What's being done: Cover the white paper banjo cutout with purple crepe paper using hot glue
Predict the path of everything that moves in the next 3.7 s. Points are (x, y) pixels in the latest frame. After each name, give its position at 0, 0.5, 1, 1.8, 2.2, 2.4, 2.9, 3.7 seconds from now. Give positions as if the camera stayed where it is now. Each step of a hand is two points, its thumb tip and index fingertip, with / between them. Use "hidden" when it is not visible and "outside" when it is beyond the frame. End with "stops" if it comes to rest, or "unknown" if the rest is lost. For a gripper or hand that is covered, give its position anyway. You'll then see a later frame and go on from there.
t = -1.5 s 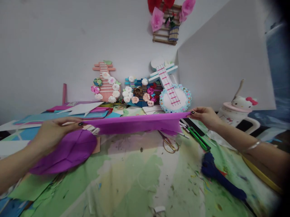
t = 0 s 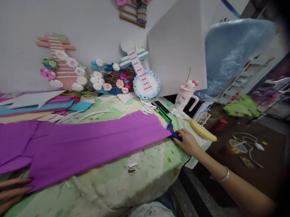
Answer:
long purple crepe paper strip: hidden (105, 146) (110, 141) (115, 139) (116, 138) (115, 138) (113, 139) (110, 139)
blue hot glue gun: (174, 133) (185, 131) stops
right hand: (174, 138)/(174, 134) (189, 136)/(187, 131) (170, 139)/(163, 134) (117, 161)/(111, 155) (119, 160)/(116, 157) (119, 160)/(116, 158) (118, 160)/(117, 160) (122, 159)/(121, 158)

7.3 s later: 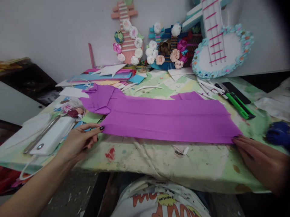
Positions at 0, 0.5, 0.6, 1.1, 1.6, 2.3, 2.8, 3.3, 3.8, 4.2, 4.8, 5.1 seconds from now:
long purple crepe paper strip: (163, 119) (165, 121) (165, 121) (165, 121) (166, 122) (166, 122) (167, 122) (169, 122) (166, 122) (166, 122) (164, 122) (163, 123)
left hand: (104, 129)/(101, 127) (107, 135)/(105, 133) (107, 136)/(105, 134) (110, 139)/(102, 139) (108, 140)/(107, 142) (110, 151)/(120, 145) (103, 154)/(112, 148) (102, 155)/(112, 150) (132, 170)/(125, 141) (135, 176)/(134, 144) (137, 177)/(137, 145) (148, 178)/(143, 145)

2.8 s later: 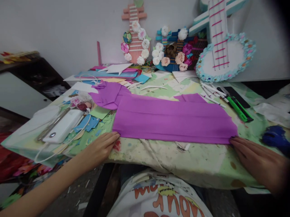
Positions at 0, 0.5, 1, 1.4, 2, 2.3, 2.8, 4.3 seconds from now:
left hand: (111, 145)/(119, 141) (110, 146)/(118, 142) (136, 162)/(131, 135) (140, 167)/(140, 138) (142, 168)/(142, 139) (153, 168)/(148, 139) (159, 173)/(158, 141) (186, 175)/(182, 142)

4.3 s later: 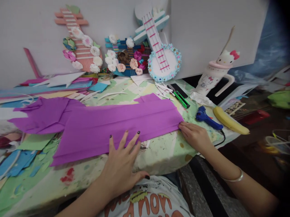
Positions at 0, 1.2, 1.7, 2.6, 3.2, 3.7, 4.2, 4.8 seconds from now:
left hand: (148, 172)/(142, 141) (146, 131)/(143, 132) (146, 135)/(153, 128) (131, 98)/(134, 95) (145, 141)/(153, 140) (145, 147)/(158, 139) (154, 144)/(166, 137) (162, 145)/(171, 133)

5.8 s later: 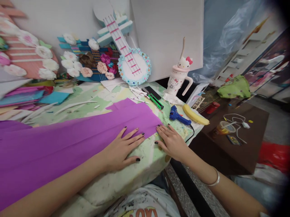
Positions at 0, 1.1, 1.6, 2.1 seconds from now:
left hand: (139, 159)/(146, 139) outside/(66, 187) outside outside
right hand: (156, 140)/(155, 128) (157, 136)/(155, 131) (157, 137)/(157, 131) (150, 141)/(148, 131)

